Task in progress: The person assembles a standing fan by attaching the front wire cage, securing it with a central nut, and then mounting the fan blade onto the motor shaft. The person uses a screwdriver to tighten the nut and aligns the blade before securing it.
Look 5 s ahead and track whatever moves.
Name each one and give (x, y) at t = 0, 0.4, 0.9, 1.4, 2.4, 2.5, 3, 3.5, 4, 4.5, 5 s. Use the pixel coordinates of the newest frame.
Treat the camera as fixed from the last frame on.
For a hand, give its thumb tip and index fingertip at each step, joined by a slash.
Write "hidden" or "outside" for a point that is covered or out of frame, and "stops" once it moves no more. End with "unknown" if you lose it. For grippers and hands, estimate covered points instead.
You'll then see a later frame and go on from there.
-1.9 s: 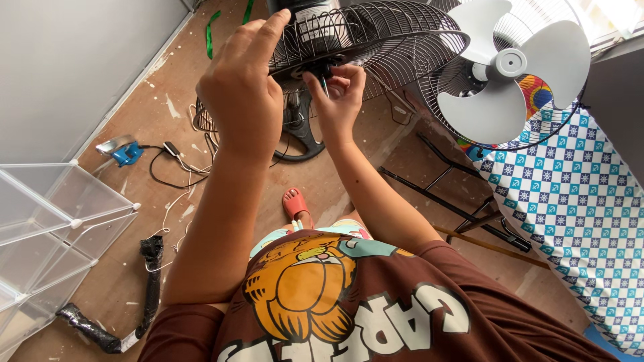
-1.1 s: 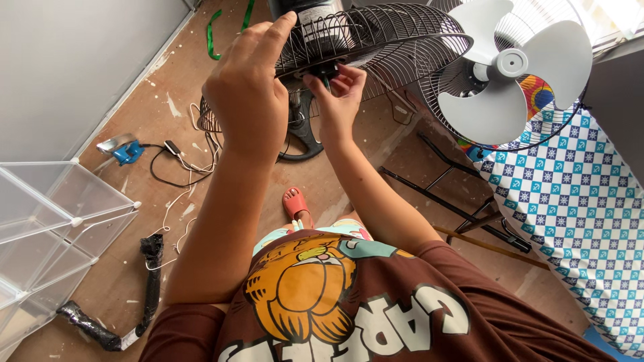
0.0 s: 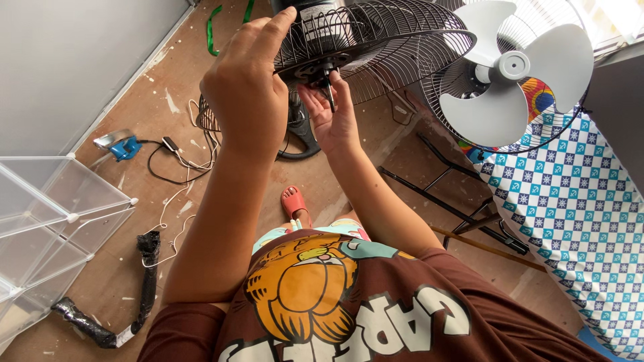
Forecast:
right hand: (337, 73)/(319, 78) (336, 71)/(321, 79) (336, 68)/(331, 75) (320, 72)/(339, 69) (314, 78)/(334, 69) (336, 65)/(335, 74) (338, 70)/(337, 71) (351, 71)/(318, 82) (360, 74)/(324, 86) (334, 86)/(325, 96) (336, 85)/(326, 97)

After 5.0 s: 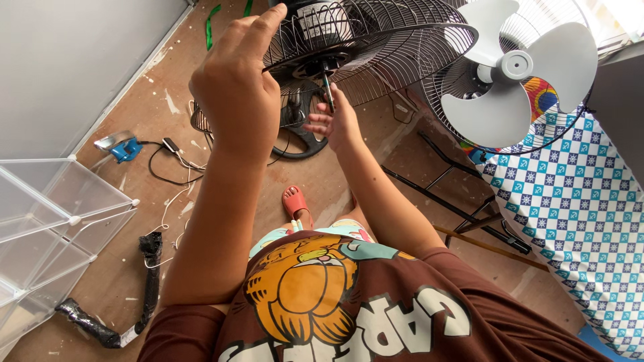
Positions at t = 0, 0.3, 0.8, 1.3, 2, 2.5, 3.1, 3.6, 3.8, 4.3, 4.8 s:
gray three-blade fan propeller: (516, 65) (516, 65) (516, 65) (516, 65) (516, 65) (516, 65) (516, 65) (516, 65) (516, 65) (516, 65) (545, 45)
black cage locking nut: (322, 65) (323, 65) (322, 66) (322, 67) (318, 68) (316, 66) (300, 70) stops
black rear wire fan cage: (328, 52) (330, 52) (329, 54) (328, 55) (325, 57) (318, 57) (291, 70) stops
left hand: (253, 62)/(276, 7) (254, 61)/(279, 9) (250, 60)/(278, 9) (246, 62)/(276, 14) (244, 68)/(272, 14) (235, 55)/(261, 11) (268, 85)/(233, 36) (366, 133)/(388, 114) (405, 137)/(428, 114) (440, 106)/(443, 76) (444, 78)/(447, 48)
right hand: (334, 81)/(324, 93) (330, 66)/(326, 78) (342, 66)/(297, 77) (309, 75)/(333, 83) (340, 63)/(304, 82) (339, 63)/(300, 82) (333, 74)/(308, 86) (362, 144)/(357, 137) (414, 144)/(410, 131) (537, 106)/(539, 101) (519, 104)/(517, 104)

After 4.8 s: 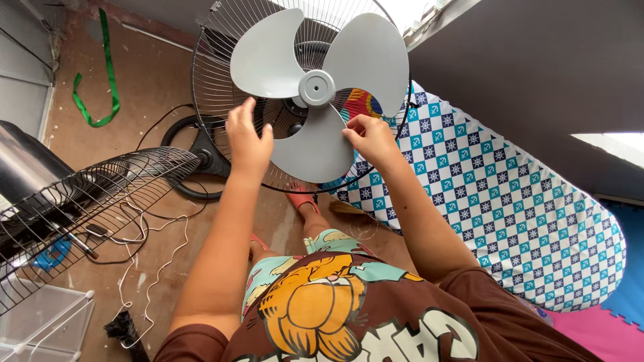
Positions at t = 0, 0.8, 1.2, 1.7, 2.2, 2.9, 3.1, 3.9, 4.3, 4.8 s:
gray three-blade fan propeller: (317, 87) (320, 81) (318, 78) (166, 183) (19, 355) (114, 352) (122, 325) (66, 341) (59, 342) (57, 352)
left hand: (267, 128)/(252, 102) (241, 81)/(239, 81) (192, 83)/(189, 80) (38, 281)/(22, 280) outside outside outside (40, 361)/outside outside (88, 353)/(77, 338)
right hand: (345, 131)/(348, 128) (346, 141)/(348, 129) (351, 140)/(352, 128) (270, 185)/(261, 170) (149, 296)/(129, 285) (177, 306)/(174, 305) (182, 287)/(179, 285) (175, 262)/(168, 252) (172, 254)/(167, 254) (172, 251)/(170, 252)

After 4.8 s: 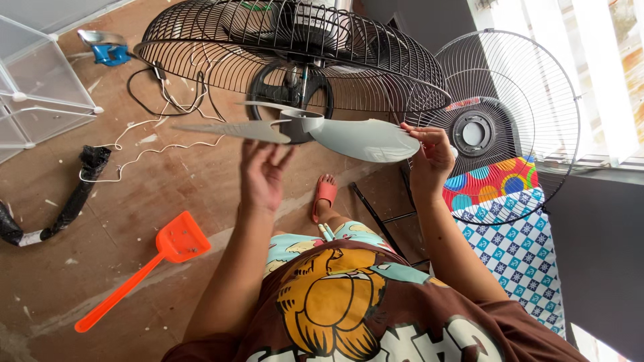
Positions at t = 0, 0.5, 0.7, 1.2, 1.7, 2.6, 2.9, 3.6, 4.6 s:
gray three-blade fan propeller: (300, 126) (294, 122) (292, 122) (283, 120) (279, 126) (278, 127) (282, 125) (284, 99) (281, 74)
black rear wire fan cage: (296, 55) (296, 55) (296, 55) (296, 55) (296, 55) (296, 55) (296, 55) (296, 55) (269, 48)
left hand: (268, 145)/(259, 126) (289, 134)/(271, 114) (293, 139)/(275, 121) (276, 141)/(259, 119) (274, 147)/(258, 128) (273, 146)/(257, 121) (279, 139)/(260, 124) (286, 117)/(266, 100) (282, 88)/(262, 75)
right hand: (409, 136)/(414, 136) (397, 144)/(408, 136) (385, 163)/(407, 149) (366, 183)/(370, 177) (367, 193)/(370, 181) (367, 181)/(372, 175) (374, 172)/(381, 166) (340, 82)/(330, 26) (348, 68)/(311, 25)

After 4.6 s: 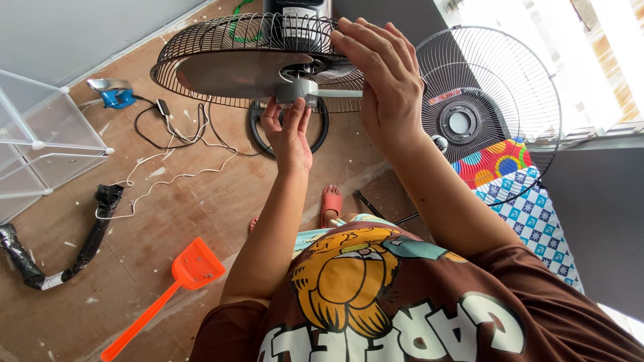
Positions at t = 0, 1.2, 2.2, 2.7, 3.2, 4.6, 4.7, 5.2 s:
gray three-blade fan propeller: (295, 93) (328, 107) (328, 107) (328, 107) (328, 107) (328, 107) (328, 107) (369, 94)
small black blade cap: (439, 144) (439, 144) (439, 144) (466, 152) (441, 162) (353, 111) stops
black rear wire fan cage: (292, 64) (393, 93) stops
left hand: (299, 104)/(277, 96) (322, 143)/(334, 125) (443, 166)/(433, 151) (456, 167)/(457, 153) (440, 184)/(438, 148) (350, 135)/(360, 104) (344, 127)/(349, 103) (306, 118)/(300, 91)
right hand: (371, 70)/(338, 35) (400, 133)/(403, 107) (456, 160)/(471, 148) (464, 157)/(478, 149) (448, 172)/(458, 156) (370, 118)/(357, 119) (369, 118)/(355, 118) (367, 118)/(350, 114)

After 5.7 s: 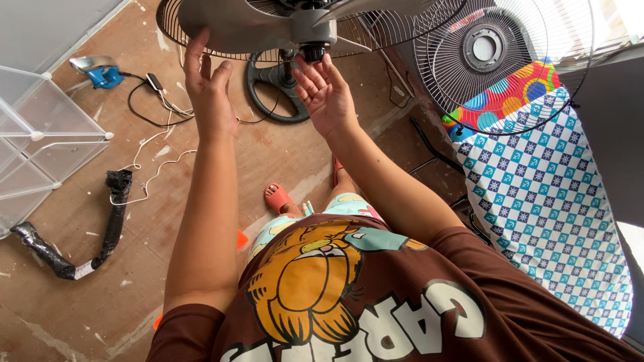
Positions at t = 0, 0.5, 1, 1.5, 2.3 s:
right hand: (328, 58)/(313, 56) (322, 59)/(333, 53) (313, 69)/(309, 56) (321, 67)/(329, 50) (340, 58)/(316, 61)

